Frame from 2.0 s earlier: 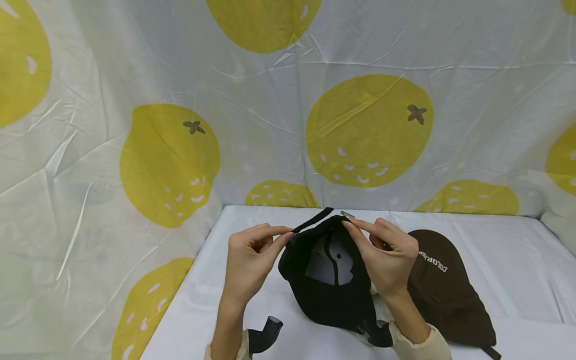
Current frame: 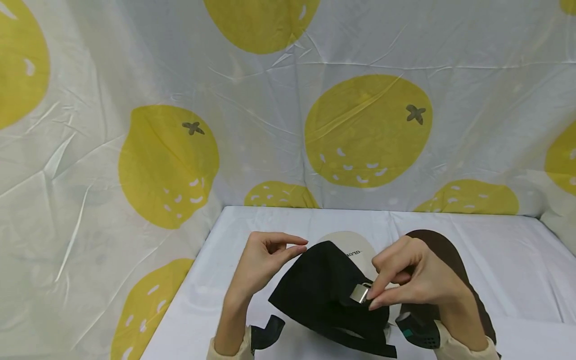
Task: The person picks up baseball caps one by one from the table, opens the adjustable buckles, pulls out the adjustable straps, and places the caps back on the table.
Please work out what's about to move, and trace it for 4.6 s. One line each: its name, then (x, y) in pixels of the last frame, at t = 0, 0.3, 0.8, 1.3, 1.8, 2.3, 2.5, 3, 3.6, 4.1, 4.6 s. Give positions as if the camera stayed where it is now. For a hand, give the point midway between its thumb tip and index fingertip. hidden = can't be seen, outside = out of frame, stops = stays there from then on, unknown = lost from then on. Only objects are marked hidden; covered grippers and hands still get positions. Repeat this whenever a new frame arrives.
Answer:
black baseball cap: (329, 295) (328, 297) (327, 299) (326, 299) (325, 300) (327, 312) (322, 313) (309, 299) (301, 284) stops
left hand: (300, 248) (307, 250) (316, 253) (319, 256) (316, 256) (316, 264) (312, 265) (293, 249) (282, 244) stops
right hand: (369, 305) (374, 316) (375, 326) (375, 328) (372, 329) (353, 294) (341, 273) (315, 259) (305, 248) stops

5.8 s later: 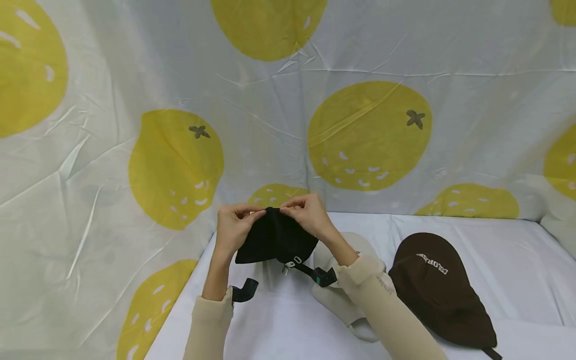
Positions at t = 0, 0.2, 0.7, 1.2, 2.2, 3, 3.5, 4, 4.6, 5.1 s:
black baseball cap: (277, 239) (277, 250) (284, 252) (285, 253) (290, 248) stops
beige baseball cap: (353, 283) (353, 283) (353, 283) (353, 283) (353, 283) (353, 283) (353, 283) (366, 280) (363, 279) (360, 278)
left hand: (259, 212) (259, 223) (263, 241) (264, 248) (292, 245) (347, 285) (350, 292) (350, 291) (345, 278) (343, 272)
right hand: (274, 211) (275, 222) (277, 237) (277, 245) (347, 243) (371, 286) (369, 293) (368, 291) (365, 281) (362, 269)

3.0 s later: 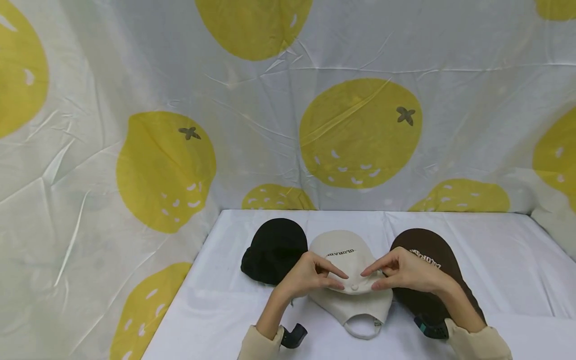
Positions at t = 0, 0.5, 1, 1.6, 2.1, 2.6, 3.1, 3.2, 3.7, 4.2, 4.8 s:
beige baseball cap: (349, 280) (349, 280) (350, 281) (347, 281) (345, 279) (346, 281) (350, 293) (349, 295) (346, 289) (345, 288) (346, 283)
left hand: (340, 284) (344, 291) (343, 289) (338, 277) (336, 271) (333, 262) (335, 255) (335, 253) (331, 247) (328, 248) (329, 251)
right hand: (364, 284) (362, 291) (361, 289) (358, 279) (355, 267) (354, 258) (361, 254) (363, 252) (358, 245) (351, 248) (353, 242)

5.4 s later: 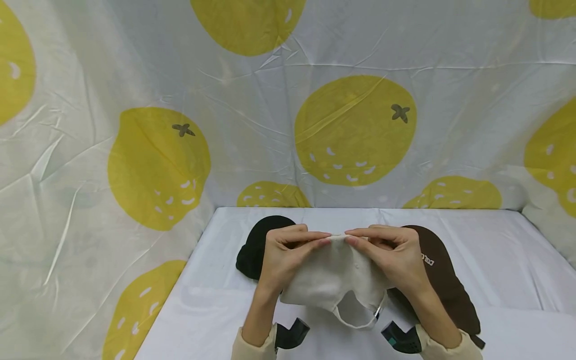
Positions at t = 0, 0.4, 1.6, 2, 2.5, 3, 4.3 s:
beige baseball cap: (336, 275) (330, 268) (308, 250) (340, 263) (349, 243) (351, 248) (348, 252)
left hand: (322, 242) (310, 235) (268, 217) (295, 227) (337, 251) (346, 253) (355, 262)
right hand: (344, 240) (347, 243) (359, 239) (360, 236) (366, 223) (361, 226) (358, 225)

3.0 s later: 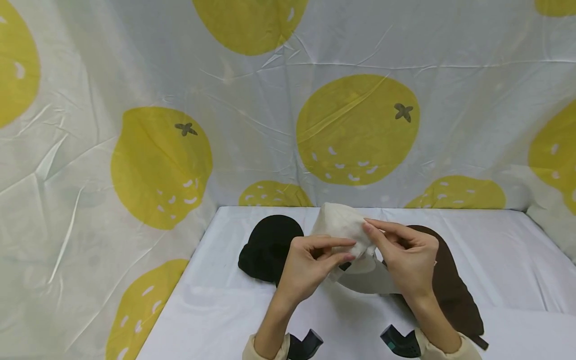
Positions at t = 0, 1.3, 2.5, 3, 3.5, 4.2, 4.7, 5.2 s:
beige baseball cap: (353, 248) (350, 252) (348, 259) (344, 260) (338, 260) stops
left hand: (348, 253) (357, 262) (329, 241) (327, 237) (322, 238) (324, 239) (330, 236) (330, 244)
right hand: (363, 226) (360, 225) (352, 229) (342, 243) (339, 244) stops

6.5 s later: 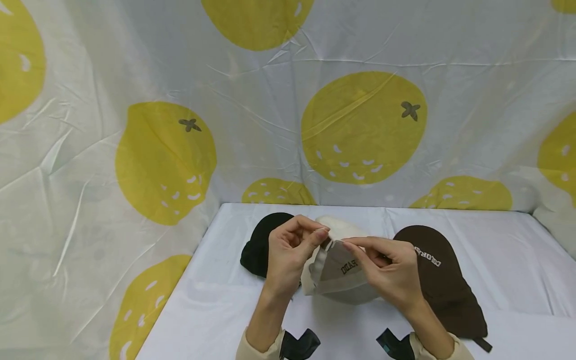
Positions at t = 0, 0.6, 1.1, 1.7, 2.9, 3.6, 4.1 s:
beige baseball cap: (341, 261) (340, 261) (324, 289) (329, 286) (338, 282) (351, 280) (361, 273)
left hand: (322, 232) (314, 227) (273, 217) (277, 217) (282, 216) (293, 220) (328, 233)
right hand: (341, 248) (340, 247) (339, 246) (342, 246) (351, 241) (361, 235) (371, 227)

